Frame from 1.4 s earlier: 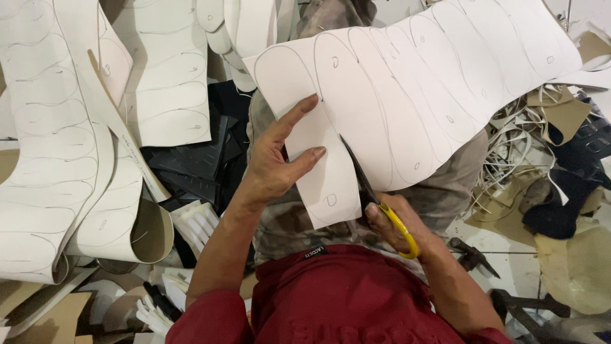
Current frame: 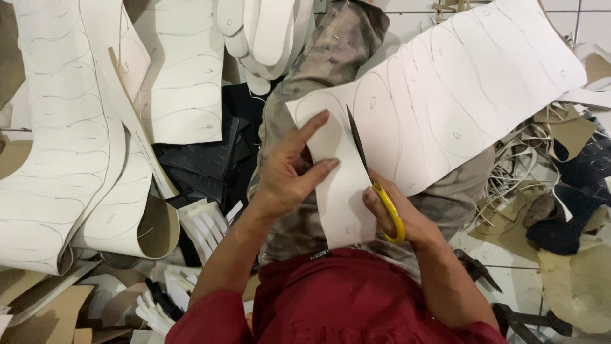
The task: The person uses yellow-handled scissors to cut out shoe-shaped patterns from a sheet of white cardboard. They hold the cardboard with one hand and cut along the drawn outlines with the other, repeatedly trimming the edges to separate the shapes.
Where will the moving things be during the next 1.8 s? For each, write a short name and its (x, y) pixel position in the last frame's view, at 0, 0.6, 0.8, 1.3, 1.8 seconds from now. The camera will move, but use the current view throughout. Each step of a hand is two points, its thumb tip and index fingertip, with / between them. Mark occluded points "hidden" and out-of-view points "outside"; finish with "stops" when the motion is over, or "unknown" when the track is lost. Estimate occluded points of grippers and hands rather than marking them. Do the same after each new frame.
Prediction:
yellow-handled scissors: (373, 182) (346, 165) (347, 178) (360, 202) (370, 204)
long white cardboard sheet with shoe outlines: (444, 96) (431, 99) stops
white cardboard piece with one shoe outline: (334, 167) (308, 173) (291, 157) (297, 143) (305, 141)
left hand: (329, 154)/(314, 102) (307, 167)/(300, 136) (288, 155)/(279, 130) (310, 162)/(295, 121) (319, 165)/(309, 125)
right hand: (362, 185)/(343, 178) (342, 163)/(339, 181) (317, 173)/(318, 183) (333, 203)/(329, 194) (353, 207)/(353, 208)

